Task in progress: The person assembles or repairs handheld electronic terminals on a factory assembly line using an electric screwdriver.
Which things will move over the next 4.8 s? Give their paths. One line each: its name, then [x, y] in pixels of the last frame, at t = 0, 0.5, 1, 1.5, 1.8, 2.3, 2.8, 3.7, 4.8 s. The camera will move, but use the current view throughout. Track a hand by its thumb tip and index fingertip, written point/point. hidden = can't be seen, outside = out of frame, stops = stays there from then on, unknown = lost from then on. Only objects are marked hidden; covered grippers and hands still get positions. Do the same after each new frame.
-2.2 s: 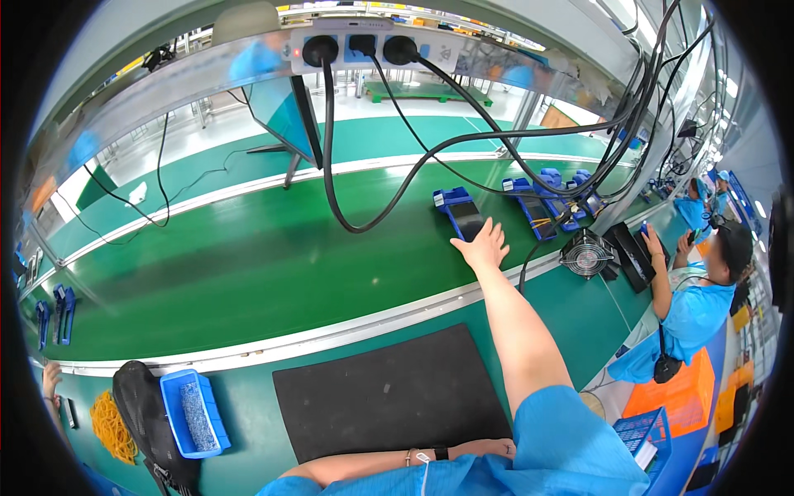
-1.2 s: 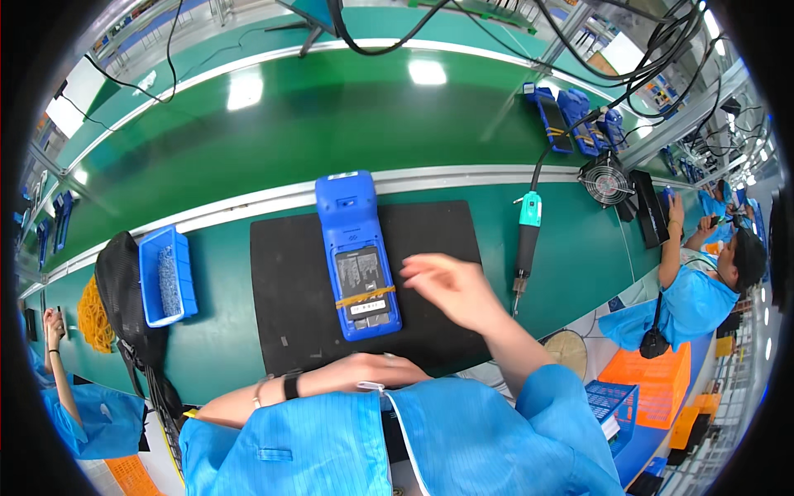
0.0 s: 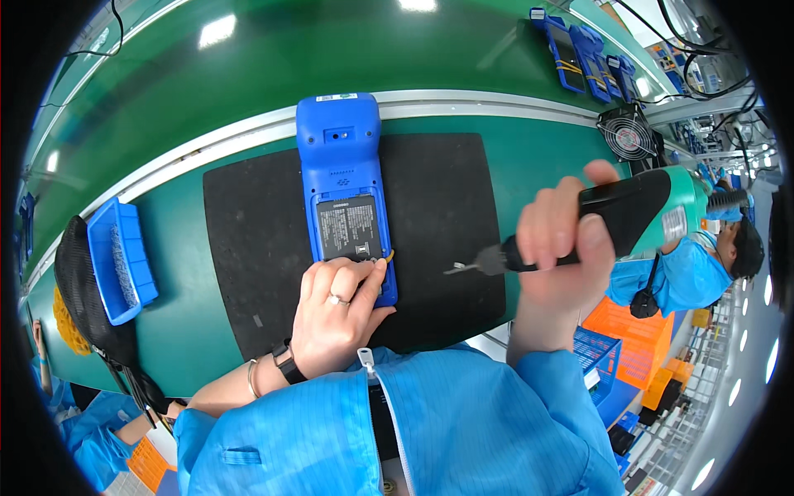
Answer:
blue handheld terminal: [346, 201] [347, 200] [345, 200] [347, 202] [345, 202] [349, 205] [346, 205] [345, 207] [299, 216]
teal and black electric screwdriver: [602, 223] [532, 231] [522, 264] [529, 236] [553, 298] [549, 324] [533, 345] [551, 334] [443, 231]
left hand: [377, 313]/[383, 267] [381, 314]/[387, 266] [377, 312]/[383, 264] [378, 311]/[384, 263] [376, 314]/[385, 264] [377, 311]/[383, 263] [374, 311]/[383, 265] [372, 313]/[380, 265] [256, 305]/[248, 275]
right hand: [591, 227]/[588, 155] [447, 227]/[468, 172] [396, 256]/[421, 227] [410, 228]/[432, 202] [501, 291]/[520, 245] [451, 318]/[486, 277] [421, 331]/[450, 305] [516, 338]/[543, 266] [335, 259]/[342, 201]

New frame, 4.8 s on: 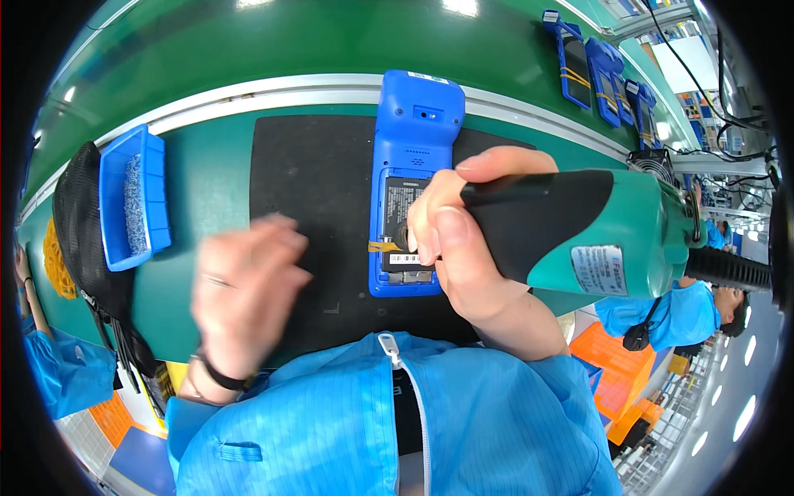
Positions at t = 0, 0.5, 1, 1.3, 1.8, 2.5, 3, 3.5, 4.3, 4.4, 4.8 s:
blue handheld terminal: [413, 184] [396, 176] [378, 216] [386, 209] [391, 202] [404, 193] [416, 191] [416, 191] [401, 175] [396, 160] [317, 89]
teal and black electric screwdriver: [564, 229] [534, 234] [577, 294] [532, 334] [514, 362] [557, 328] [612, 332] [644, 269] [551, 182] stops
left hand: [291, 275]/[293, 241] [386, 320]/[407, 295] [380, 336]/[403, 320] [373, 337]/[396, 311] [374, 340]/[394, 311] [371, 333]/[389, 314] [390, 310]/[384, 295] [127, 225]/[109, 195] [392, 186]/[426, 89] [384, 184]/[414, 78] [357, 107]/[305, 26]
right hand: [439, 237]/[473, 179] [387, 211]/[417, 173] [470, 264]/[511, 212] [411, 320]/[445, 278] [394, 333]/[410, 315] [448, 321]/[488, 282] [538, 331]/[563, 260] [631, 249]/[645, 227] [541, 168]/[536, 155] stops

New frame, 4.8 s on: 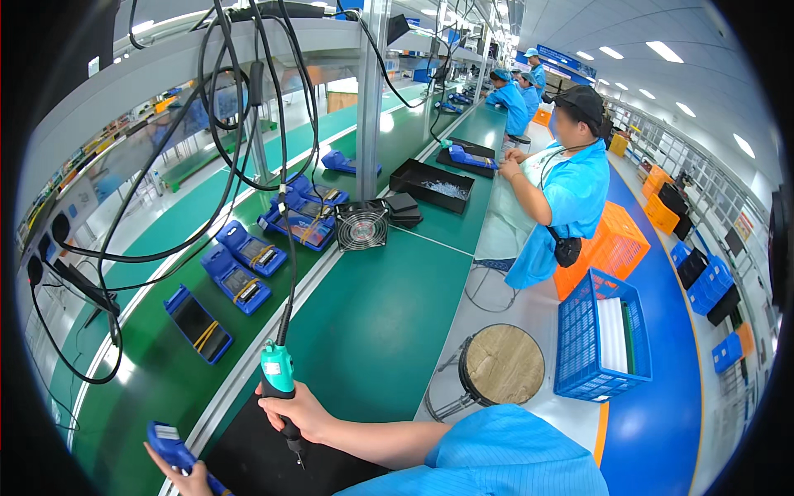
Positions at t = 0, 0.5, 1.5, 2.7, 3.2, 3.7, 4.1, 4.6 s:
blue handheld terminal: [184, 461] [156, 493] [129, 435] [131, 455] stops
blue handheld terminal: [197, 324] [197, 324] [197, 324] [193, 467] [235, 472] [245, 463] stops
teal and black electric screwdriver: [280, 391] [281, 397] [287, 396] [286, 392] [271, 431] [246, 440] [242, 449] [242, 454]
left hand: [197, 459]/[151, 442] [164, 495]/[117, 473] [139, 435]/[102, 398] [204, 478]/[209, 448] outside/[279, 482] outside/[294, 489] stops
right hand: [261, 401]/[259, 393] [260, 405]/[259, 395] [272, 397]/[271, 388] [270, 400]/[268, 388] [254, 445]/[241, 418] [239, 457]/[229, 431] [240, 459]/[226, 430] [239, 470]/[230, 448]

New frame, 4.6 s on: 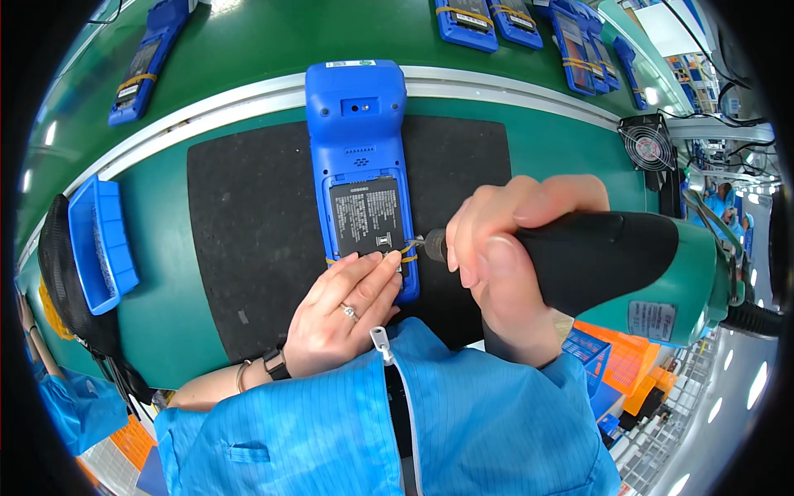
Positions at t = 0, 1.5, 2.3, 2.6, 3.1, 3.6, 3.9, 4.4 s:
blue handheld terminal: [362, 182] [373, 198] [352, 206] [333, 196] [318, 190] [324, 200] [331, 199] [313, 201]
teal and black electric screwdriver: [595, 267] [575, 363] [604, 378] [491, 329] [462, 283] [485, 281] [499, 341] [437, 390]
left hand: [386, 305]/[395, 276] [378, 306]/[391, 275] [371, 321]/[387, 303] [367, 329]/[383, 303] [367, 338]/[383, 307] [374, 334]/[389, 305] [392, 346]/[404, 320] [381, 344]/[393, 323]
right hand: [477, 247]/[526, 203] [458, 344]/[498, 329] [516, 364]/[573, 284] [324, 295]/[331, 202] [317, 262]/[338, 208] [325, 260]/[356, 220] [401, 340]/[456, 252] [353, 383]/[344, 351]

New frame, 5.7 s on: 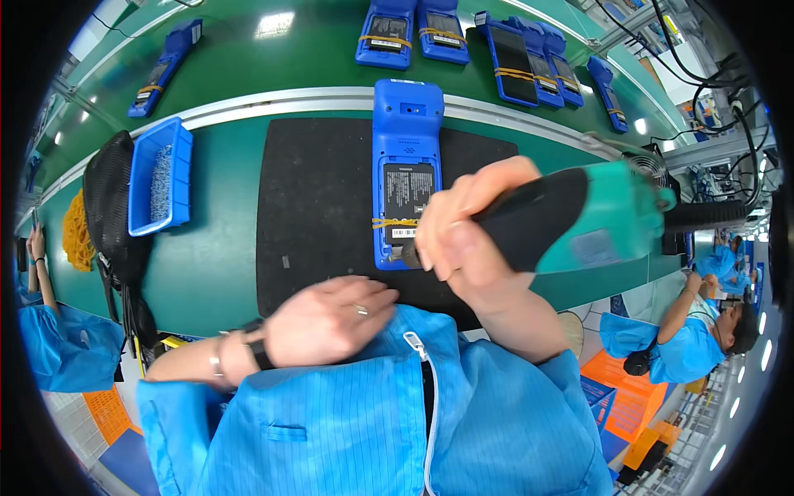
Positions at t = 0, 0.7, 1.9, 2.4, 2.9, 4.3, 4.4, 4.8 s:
blue handheld terminal: [407, 175] [416, 179] [421, 171] [414, 171] [271, 83] [228, 48] stops
blue handheld terminal: [510, 62] [510, 62] [510, 62] [510, 62] [510, 62] [466, 43] [468, 75] [396, 165]
teal and black electric screwdriver: [546, 223] [569, 167] [570, 236] [587, 215] [561, 191] [548, 181] stops
left hand: [363, 330]/[379, 309] [438, 181]/[386, 95] [436, 157]/[418, 73] [432, 153]/[417, 72] [290, 63]/outside [459, 69]/[418, 28] [438, 99]/[411, 69] [401, 218]/[372, 142]
right hand: [438, 223]/[466, 194] [554, 149]/[560, 135] [488, 244]/[513, 219] [522, 221]/[541, 192] [547, 187]/[548, 167] [538, 169]/[538, 155] [539, 170]/[539, 155] [548, 161]/[543, 147]

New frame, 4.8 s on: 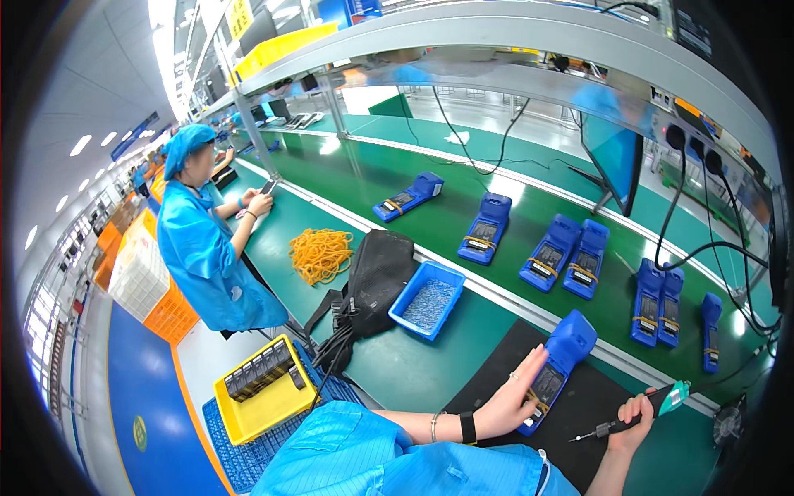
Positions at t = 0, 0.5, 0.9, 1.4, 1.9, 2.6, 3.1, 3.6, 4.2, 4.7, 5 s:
blue handheld terminal: [556, 372] [557, 370] [559, 366] [543, 362] [544, 361] [550, 363] [556, 367] stops
teal and black electric screwdriver: [639, 412] [649, 408] [644, 394] [641, 380] [636, 384] [633, 386] [662, 378] [652, 393] [638, 426] [652, 407] [656, 397]
left hand: [539, 405]/[548, 354] [544, 439]/[567, 394] [546, 438]/[565, 391] [526, 431]/[550, 390] [523, 429]/[544, 387] [529, 430]/[550, 399] [534, 435]/[557, 402] unknown
right hand: [646, 399]/[649, 388] [652, 393]/[655, 380] [643, 379]/[654, 360] [609, 372]/[635, 347] [597, 373]/[614, 356] [592, 373]/[608, 360] [624, 372]/[639, 362] [602, 397]/[619, 379] [587, 416]/[600, 409] [612, 404]/[629, 394] [626, 398]/[646, 379]

